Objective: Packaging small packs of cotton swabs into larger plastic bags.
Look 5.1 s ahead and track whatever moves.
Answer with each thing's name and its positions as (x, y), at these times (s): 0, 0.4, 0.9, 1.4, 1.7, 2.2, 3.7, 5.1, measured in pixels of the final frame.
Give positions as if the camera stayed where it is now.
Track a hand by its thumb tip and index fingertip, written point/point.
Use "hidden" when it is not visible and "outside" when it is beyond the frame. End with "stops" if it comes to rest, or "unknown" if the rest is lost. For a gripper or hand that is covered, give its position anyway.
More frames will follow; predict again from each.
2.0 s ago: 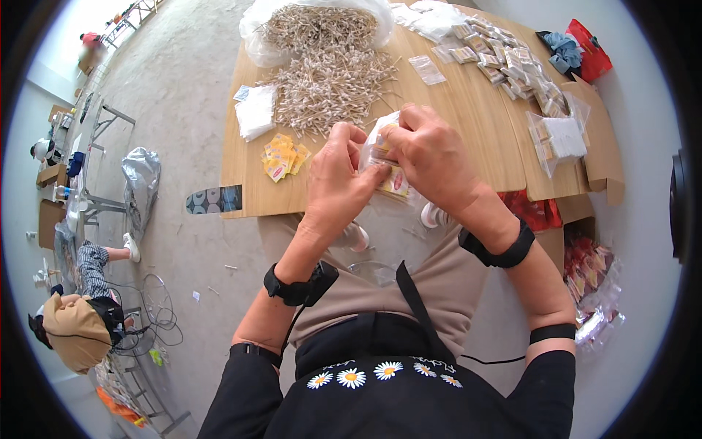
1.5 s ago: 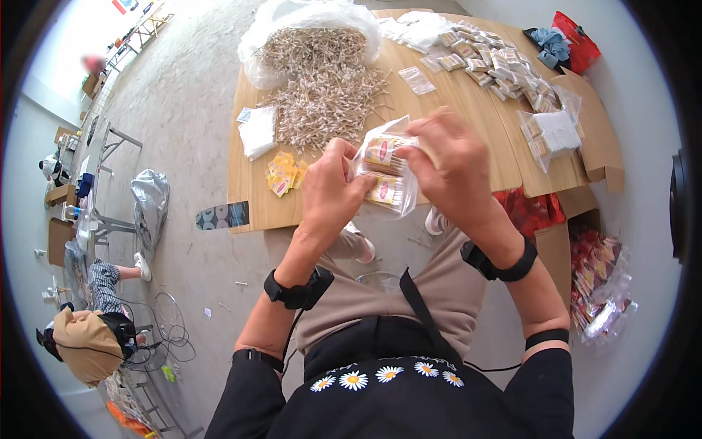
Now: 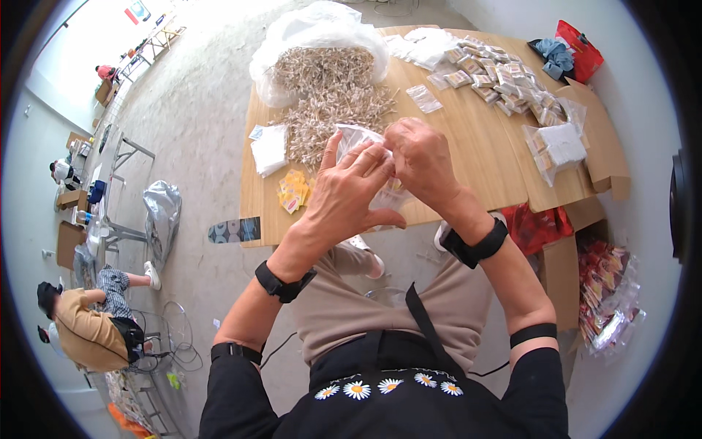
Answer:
large clear plastic bag filled with cotton swab packs: (375, 173) (371, 180) (368, 189) (361, 192) (360, 191) (361, 189) (359, 196) (345, 196)
left hand: (399, 222)/(393, 163) (392, 216)/(387, 166) (357, 165)/(356, 161) (350, 166)/(346, 163) (349, 167)/(348, 164) (349, 169)/(345, 167) (348, 161)/(343, 161) (326, 169)/(315, 165)
right hand: (391, 148)/(392, 148) (384, 159)/(382, 153) (383, 161)/(380, 158) (371, 171)/(375, 160) (375, 172)/(372, 159) (382, 157)/(381, 148) (376, 168)/(380, 167) (370, 176)/(366, 169)

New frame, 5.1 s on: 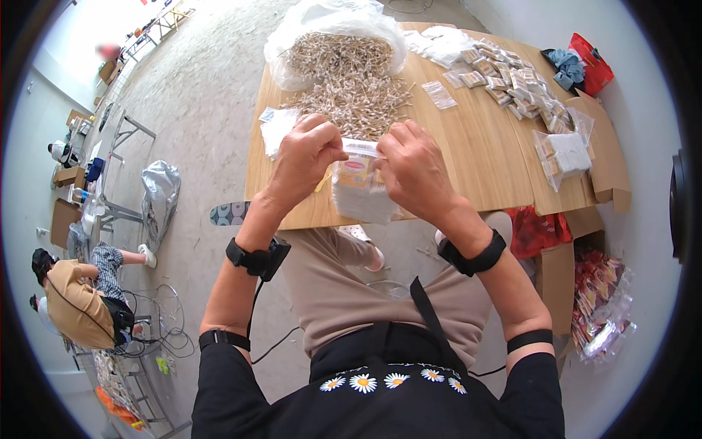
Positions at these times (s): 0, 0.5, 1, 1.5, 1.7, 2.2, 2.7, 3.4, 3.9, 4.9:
left hand: (345, 153)/(335, 147) (330, 156)/(327, 145) (329, 150)/(325, 148) (336, 150)/(336, 144) (336, 148)/(333, 144) (336, 148)/(335, 145) (350, 153)/(352, 146) (321, 146)/(319, 142) (326, 146)/(328, 138) (350, 150)/(353, 142)
right hand: (390, 164)/(387, 156) (375, 155)/(374, 155) (361, 156)/(366, 151) (361, 154)/(364, 153) (361, 159)/(366, 154) (370, 157)/(372, 155) (364, 154)/(369, 153) (374, 160)/(372, 155) (371, 162)/(370, 155) (365, 161)/(370, 152)

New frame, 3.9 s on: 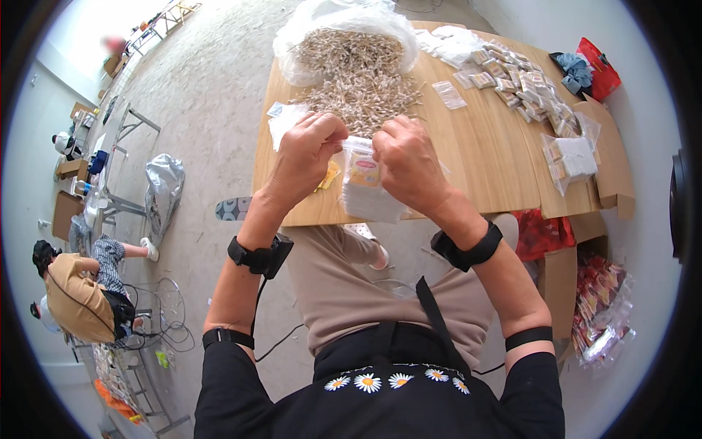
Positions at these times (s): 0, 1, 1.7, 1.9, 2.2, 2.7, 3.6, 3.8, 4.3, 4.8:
left hand: (338, 143)/(340, 135) (362, 147)/(365, 139) (360, 144)/(360, 141) (360, 145)/(360, 141) (368, 149)/(372, 140) (364, 144)/(368, 141) (374, 147)/(382, 137) (375, 147)/(381, 140) (370, 150)/(374, 138) (358, 149)/(358, 143)
right hand: (383, 160)/(382, 153) (377, 159)/(381, 150) (398, 157)/(404, 154) (397, 155)/(400, 154) (399, 154)/(400, 155) (416, 168)/(419, 150) (421, 159)/(421, 155) (422, 159)/(422, 155) (390, 160)/(388, 152) (364, 161)/(373, 149)

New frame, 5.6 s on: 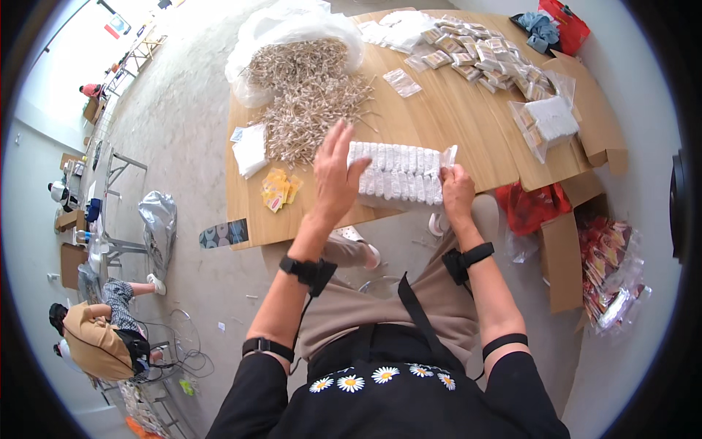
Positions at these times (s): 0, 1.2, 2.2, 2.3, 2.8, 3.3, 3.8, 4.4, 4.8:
large clear plastic bag filled with cotton swab packs: (397, 173) (402, 174) (389, 169) (387, 165) (391, 171) (388, 170) (387, 163) (385, 172) (383, 172)
left hand: (367, 160)/(349, 127) (385, 149)/(367, 122) (349, 166)/(347, 157) (339, 157)/(341, 156) (346, 215)/(335, 182) (341, 172)/(334, 157) (343, 174)/(334, 148) (382, 177)/(354, 141) (366, 175)/(337, 142)
right hand: (442, 167)/(446, 175) (439, 168)/(441, 176) (438, 153)/(443, 164) (442, 147)/(444, 155) (447, 192)/(436, 181) (441, 172)/(449, 171) (440, 159)/(435, 170) (433, 169)/(435, 180) (431, 168)/(429, 181)

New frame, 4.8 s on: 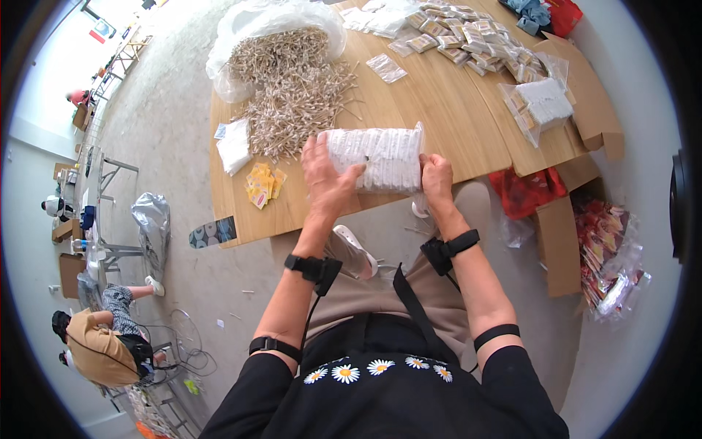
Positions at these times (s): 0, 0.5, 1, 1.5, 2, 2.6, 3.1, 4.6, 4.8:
large clear plastic bag filled with cotton swab packs: (371, 160) (329, 155) (320, 161) (341, 156) (340, 167) (337, 167) (340, 167) (335, 176) (336, 175)
left hand: (352, 165)/(321, 133) (333, 192)/(308, 164) (367, 208)/(304, 150) (318, 153)/(321, 134) (321, 149)/(328, 141) (308, 148)/(301, 139) (307, 144)/(301, 142) (315, 136)/(312, 137) (317, 135)/(313, 136)
right hand: (420, 155)/(420, 167) (324, 128)/(339, 135) (315, 134)/(330, 145) (342, 114)/(353, 119) (365, 131)/(354, 115) (358, 132)/(359, 129) (360, 126)/(362, 118) (349, 134)/(348, 130) (349, 134)/(350, 132)

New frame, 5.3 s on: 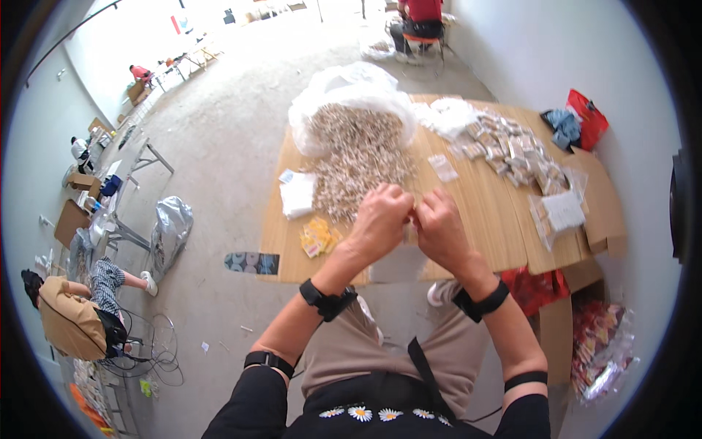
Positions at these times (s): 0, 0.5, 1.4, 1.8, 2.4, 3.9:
left hand: (407, 216)/(405, 212) (406, 215)/(404, 211) (392, 219)/(395, 215) (374, 213)/(371, 208) (385, 210)/(381, 205) (397, 210)/(402, 203)
right hand: (418, 218)/(416, 214) (418, 216)/(421, 215) (413, 219)/(413, 218) (418, 217)/(417, 218) (420, 217)/(418, 216) (429, 219)/(431, 217)

